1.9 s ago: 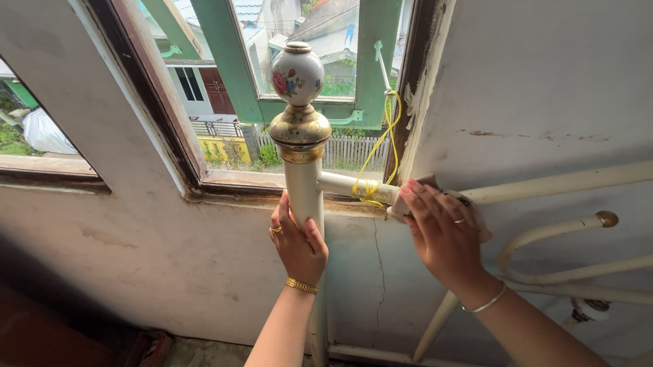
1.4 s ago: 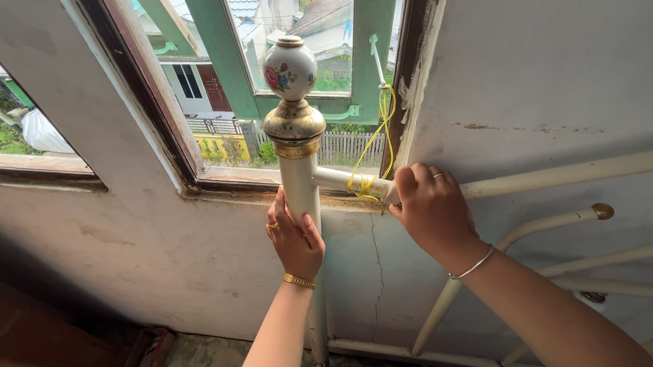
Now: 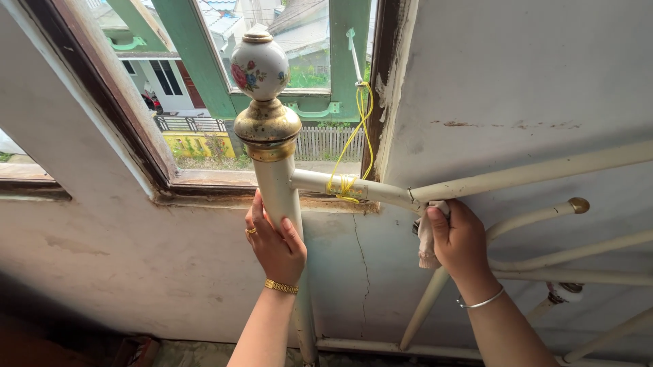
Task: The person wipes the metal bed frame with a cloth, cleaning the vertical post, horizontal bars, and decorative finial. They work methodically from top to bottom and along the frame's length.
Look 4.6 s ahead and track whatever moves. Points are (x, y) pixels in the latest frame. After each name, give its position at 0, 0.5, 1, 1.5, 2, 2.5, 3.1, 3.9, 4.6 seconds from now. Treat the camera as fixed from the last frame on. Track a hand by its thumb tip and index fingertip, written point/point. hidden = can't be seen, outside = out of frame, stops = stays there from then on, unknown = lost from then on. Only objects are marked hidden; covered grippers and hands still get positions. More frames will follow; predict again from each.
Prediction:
beige cleaning cloth with dark patterned patch: (428, 234) (433, 234) (405, 211) (398, 212) (379, 207) (435, 250) (425, 236) (443, 263) (420, 240)
right hand: (431, 212)/(437, 203) (447, 211)/(444, 207) (396, 230)/(397, 217) (400, 220)/(394, 214) (386, 213)/(380, 211) (438, 237)/(427, 235) (428, 236)/(416, 230) (448, 251)/(444, 247) (431, 231)/(444, 210)

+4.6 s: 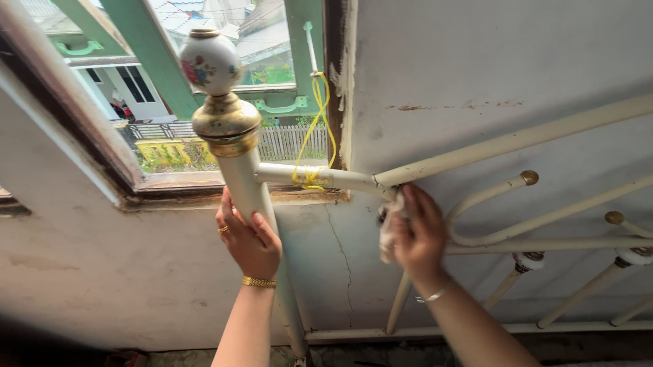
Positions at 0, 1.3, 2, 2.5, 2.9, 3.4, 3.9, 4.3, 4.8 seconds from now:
beige cleaning cloth with dark patterned patch: (391, 222) (399, 215) (418, 229) (377, 182) (401, 173) (398, 173) (394, 174) (392, 174) (508, 141)
right hand: (401, 212)/(411, 191) (385, 210)/(393, 180) (409, 229)/(426, 206) (376, 195)/(394, 158) (408, 176)/(395, 166) (447, 154)/(445, 160) (522, 134)/(518, 139) (408, 161)/(409, 170) (509, 131)/(512, 149)

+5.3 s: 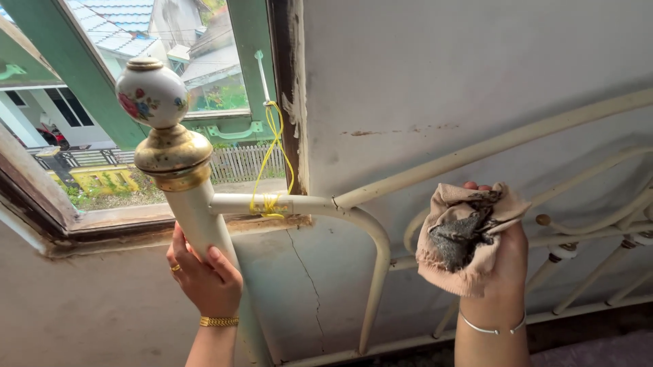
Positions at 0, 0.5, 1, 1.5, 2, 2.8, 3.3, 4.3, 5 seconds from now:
beige cleaning cloth with dark patterned patch: (464, 236) (448, 285) (391, 316) (373, 311) (383, 319) (364, 177) (354, 184) (383, 172) (370, 182)
left hand: (209, 249)/(179, 229) (221, 250)/(185, 234) (369, 301)/(365, 298) (352, 300)/(351, 303) (363, 316)/(368, 309) (233, 229)/(174, 221) (238, 228)/(181, 225) (232, 233)/(181, 230) (228, 232)/(176, 232)
right hand: (499, 188)/(491, 194) (467, 223)/(458, 249) (411, 258)/(380, 258) (392, 308)/(385, 279) (405, 307)/(399, 317) (374, 193)/(363, 189) (349, 202)/(353, 195) (376, 189)/(385, 198) (356, 206)/(365, 208)

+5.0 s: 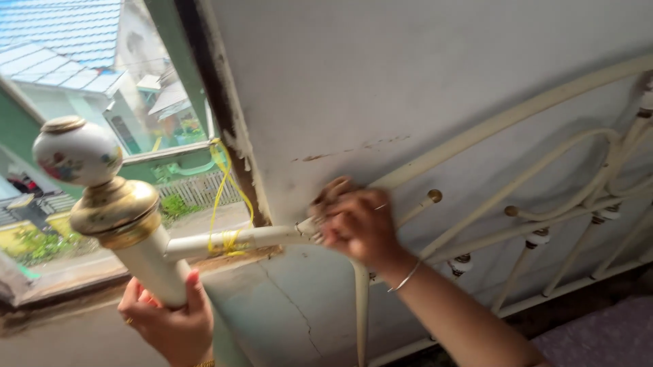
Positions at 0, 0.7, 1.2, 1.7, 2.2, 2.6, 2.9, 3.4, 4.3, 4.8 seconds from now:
beige cleaning cloth with dark patterned patch: (333, 202) (333, 203) (343, 239) (370, 268) (366, 294) (370, 292) (377, 289) (372, 303) (376, 297) (365, 351)
left hand: (197, 274)/(140, 283) (199, 274)/(143, 274) (201, 271)/(145, 275) (204, 275)/(148, 278) (226, 296)/(160, 302) (226, 307)/(172, 322) (227, 305)/(174, 318) (230, 305)/(177, 316) stops
right hand: (321, 229)/(332, 228) (321, 215)/(334, 223) (329, 245)/(344, 252) (358, 266)/(365, 274) (364, 312)/(357, 317) (359, 300)/(362, 295) (361, 292)/(384, 292) (361, 304)/(383, 301) (359, 304)/(385, 303) (353, 358)/(358, 355)

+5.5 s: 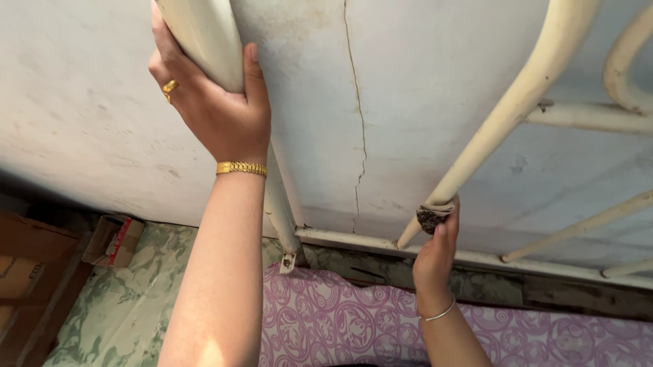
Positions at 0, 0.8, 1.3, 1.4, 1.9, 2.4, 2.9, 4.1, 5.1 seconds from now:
beige cleaning cloth with dark patterned patch: (434, 215) (414, 232) (418, 251) (403, 258) (372, 244) (347, 233) (362, 239) (362, 239) (320, 254)
left hand: (250, 44)/(158, 18) (253, 42)/(163, 22) (257, 44)/(179, 25) (258, 43)/(187, 29) (265, 44)/(199, 30) (266, 44)/(208, 28) (267, 41)/(200, 25) (257, 41)/(193, 31) (263, 41)/(192, 28)
right hand: (443, 224)/(453, 195) (401, 227)/(408, 226) (406, 253)/(410, 240) (393, 256)/(397, 245) (312, 238)/(314, 232) (346, 244)/(351, 236) (358, 247)/(369, 235) (371, 249)/(372, 243) (320, 260)/(316, 240)

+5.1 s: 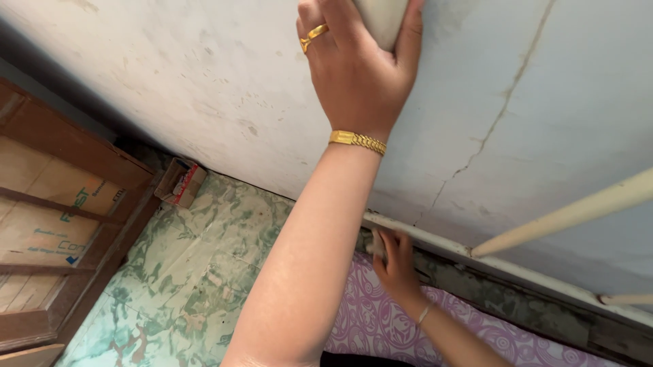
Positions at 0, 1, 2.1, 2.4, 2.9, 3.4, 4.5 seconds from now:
beige cleaning cloth with dark patterned patch: (377, 245) (404, 288) outside outside outside hidden hidden
left hand: outside (424, 8)/outside (457, 309)/(452, 280) outside unknown
right hand: (376, 251)/(376, 230) (418, 269)/(406, 268) outside outside unknown

